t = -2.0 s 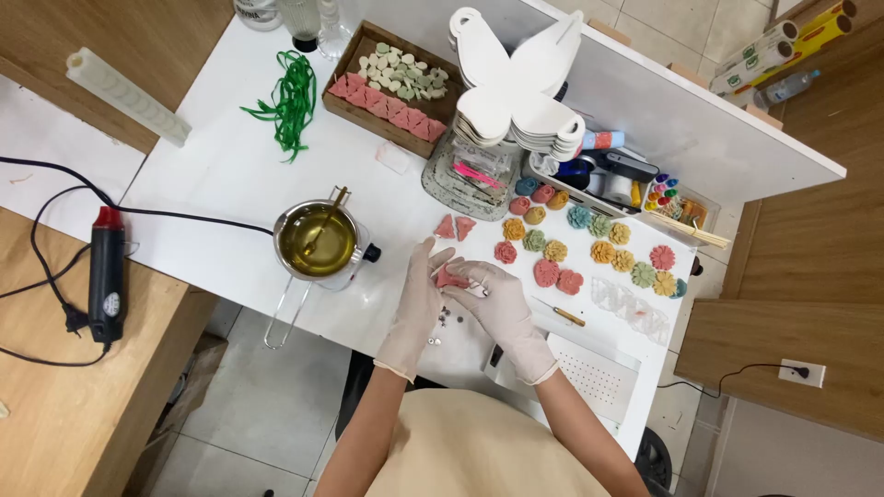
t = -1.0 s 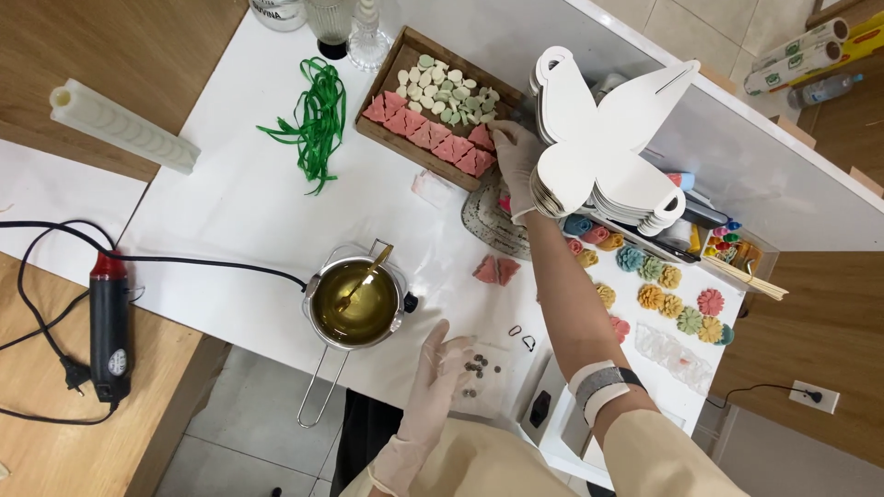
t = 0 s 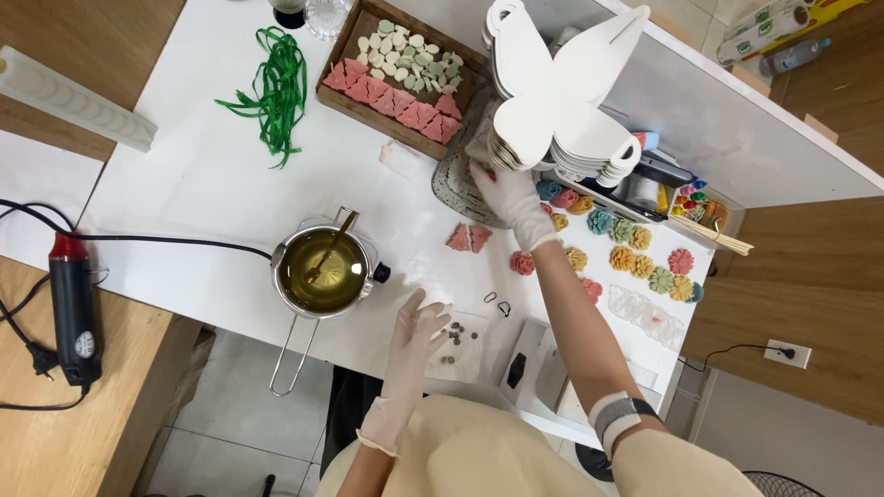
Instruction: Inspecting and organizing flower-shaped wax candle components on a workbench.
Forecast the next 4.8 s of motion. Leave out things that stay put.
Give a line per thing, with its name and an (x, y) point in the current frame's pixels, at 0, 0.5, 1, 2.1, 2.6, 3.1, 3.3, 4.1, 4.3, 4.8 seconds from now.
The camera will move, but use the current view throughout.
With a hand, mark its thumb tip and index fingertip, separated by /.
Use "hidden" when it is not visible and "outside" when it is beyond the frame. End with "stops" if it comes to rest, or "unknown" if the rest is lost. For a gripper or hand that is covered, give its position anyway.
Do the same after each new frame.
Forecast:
pink triangular wax piece: (459, 237) (459, 237) (459, 237) (446, 256) (472, 315) (536, 329) (529, 331) (531, 314) (534, 328) (544, 329)
left hand: (427, 315)/(422, 294) (428, 333)/(425, 313) (430, 366)/(428, 343) (412, 352)/(409, 334) (458, 310)/(460, 290) (532, 328)/(531, 305) (520, 323)/(523, 302) (510, 300)/(524, 291) (513, 306)/(530, 298) (515, 328)/(523, 301)
right hand: (471, 169)/(469, 149) (457, 247)/(449, 218) (468, 231)/(468, 211) (445, 268)/(445, 241) (463, 344)/(478, 302) (545, 338)/(537, 320) (540, 339)/(529, 327) (531, 355)/(553, 309) (529, 369)/(554, 325) (537, 371)/(571, 330)

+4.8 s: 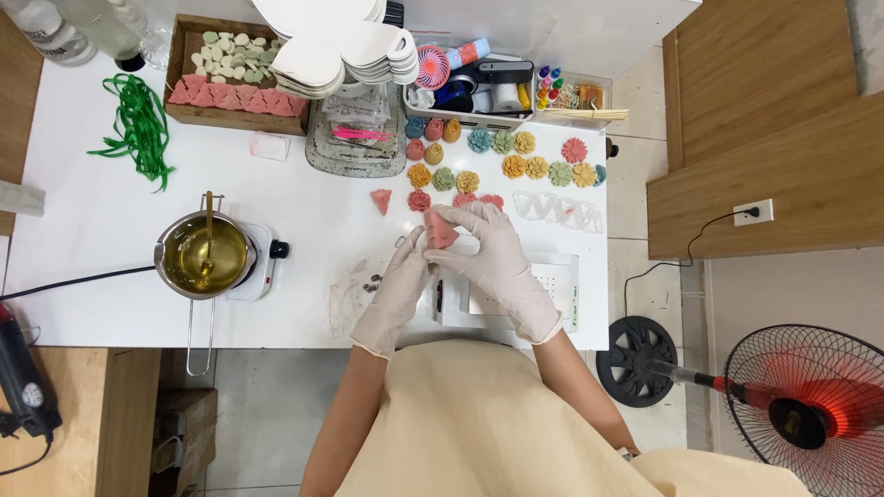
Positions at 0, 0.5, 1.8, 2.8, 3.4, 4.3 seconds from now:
pink triangular wax piece: (438, 229) (443, 232) (477, 237) (478, 246) (476, 250) (487, 248)
left hand: (426, 246)/(430, 224) (435, 247)/(442, 218) (475, 250)/(468, 232) (474, 261)/(469, 244) (474, 263)/(470, 249) (446, 236)/(465, 235)
right hand: (433, 259)/(440, 209) (439, 261)/(441, 212) (489, 250)/(493, 227) (487, 264)/(487, 248) (485, 263)/(488, 256) (482, 279)/(492, 229)

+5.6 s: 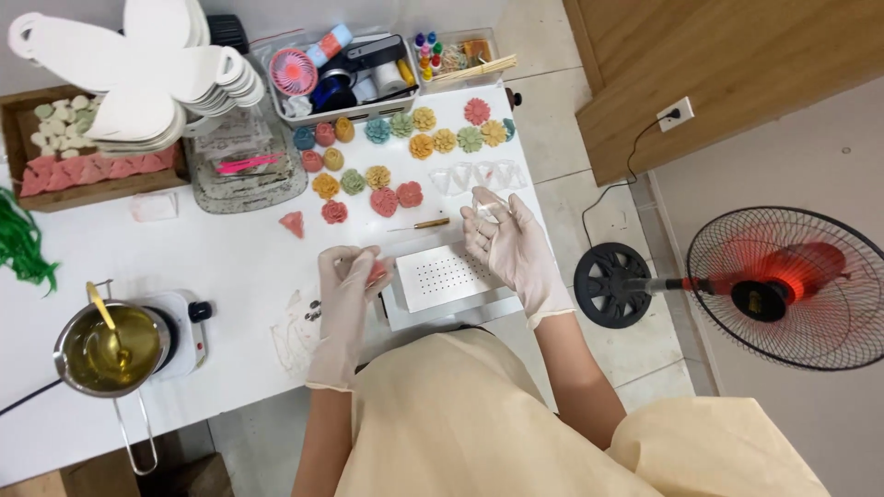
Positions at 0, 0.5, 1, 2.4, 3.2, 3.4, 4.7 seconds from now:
pink triangular wax piece: (376, 273) (361, 273) (363, 273) (358, 290) (355, 294) (347, 300) (339, 307)
pink wax rose: (409, 195) (409, 195) (409, 195) (409, 195) (412, 194) (395, 175) (359, 155)
left hand: (365, 256)/(357, 253) (344, 256)/(350, 245) (347, 256)/(351, 247) (339, 276)/(341, 266) (335, 280)/(337, 270) (327, 289)/(329, 278) (317, 297)/(318, 286)
right hand: (514, 196)/(478, 194) (526, 225)/(543, 214) (496, 190)/(505, 160) (442, 200)/(425, 176) (425, 211)/(412, 181) (406, 194)/(397, 159) (386, 220)/(403, 189)

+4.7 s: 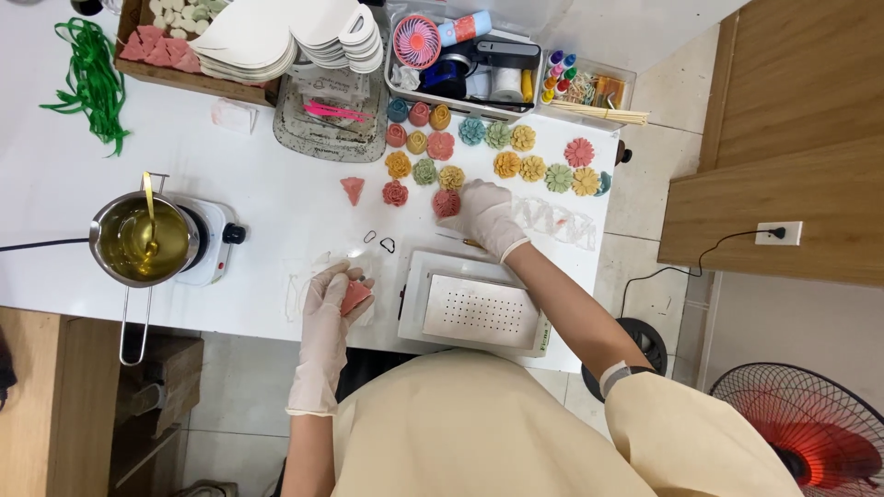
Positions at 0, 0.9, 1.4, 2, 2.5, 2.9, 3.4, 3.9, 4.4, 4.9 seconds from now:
pink triangular wax piece: (355, 295) (356, 289) (353, 287) (355, 282) (349, 282) (349, 281) (351, 281) (373, 269) (389, 257) (394, 258)
large pink ruffled wax flower: (446, 203) (469, 186) (476, 163) (469, 163) (470, 162) stops
small coral-red wax flower: (395, 193) (395, 193) (395, 193) (395, 193) (395, 193) (397, 195) (397, 199) (569, 156) (552, 151) (556, 143)
left hand: (340, 278)/(346, 265) (343, 269)/(351, 259) (338, 268)/(348, 258) (342, 262)/(351, 252) (337, 262)/(347, 253) (335, 260)/(347, 249) (338, 258)/(351, 251) (363, 248)/(376, 240) (381, 234)/(391, 229) (387, 233)/(397, 229)
right hand: (438, 225)/(469, 203) (461, 197)/(476, 196) (489, 151)/(491, 150) (475, 178)/(472, 143) (480, 173)/(478, 141) (389, 213)/(411, 200) (409, 200)/(413, 199) (563, 165)/(580, 156) (566, 142)/(585, 132) (601, 168)/(598, 159)

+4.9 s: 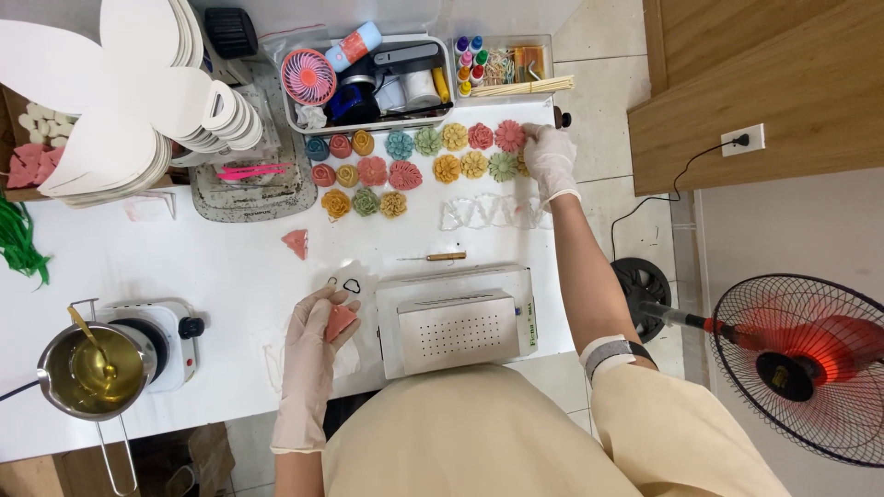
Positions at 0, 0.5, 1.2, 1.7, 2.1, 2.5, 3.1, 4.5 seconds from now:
pink triangular wax piece: (338, 322) (363, 306) (406, 330) (347, 323) (250, 297) (158, 166) (190, 113) hidden
left hand: (321, 302)/(333, 289) (341, 290)/(360, 274) (379, 293)/(412, 279) (316, 301)/(345, 275) (253, 324)/(286, 298) (255, 320)/(282, 302) (243, 312)/(275, 297) (348, 301)/(357, 290)
right hand: (531, 139)/(526, 129) (535, 225)/(543, 201) (390, 358)/(401, 322) (339, 327)/(331, 316) (259, 289)/(256, 280) (166, 159)/(164, 153) (195, 105)/(202, 100) (537, 213)/(537, 194)

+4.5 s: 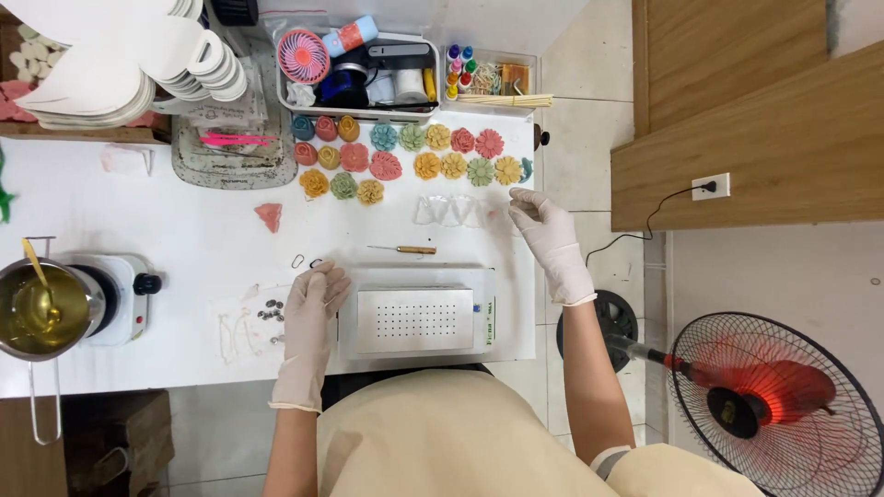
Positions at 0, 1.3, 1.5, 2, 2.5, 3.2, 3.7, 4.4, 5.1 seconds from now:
pink wax rose: (354, 157) (354, 157) (354, 157) (354, 157) (365, 160) (368, 158) (382, 166) (358, 224) (354, 216)
left hand: (317, 274)/(328, 266) (393, 206)/(370, 159) (393, 205)/(374, 158) (337, 188)/(320, 166) (320, 163)/(295, 140) (325, 159)/(304, 140) (321, 173)/(302, 154) (326, 199)/(305, 194) (344, 175)/(305, 156)
right hand: (514, 210)/(516, 193) (395, 175)/(410, 154) (402, 153)/(413, 134) (381, 160)/(385, 138) (375, 173)/(379, 137) (370, 175)/(377, 138) (377, 177)/(390, 144) (363, 237)/(368, 217) (348, 161)/(359, 134)

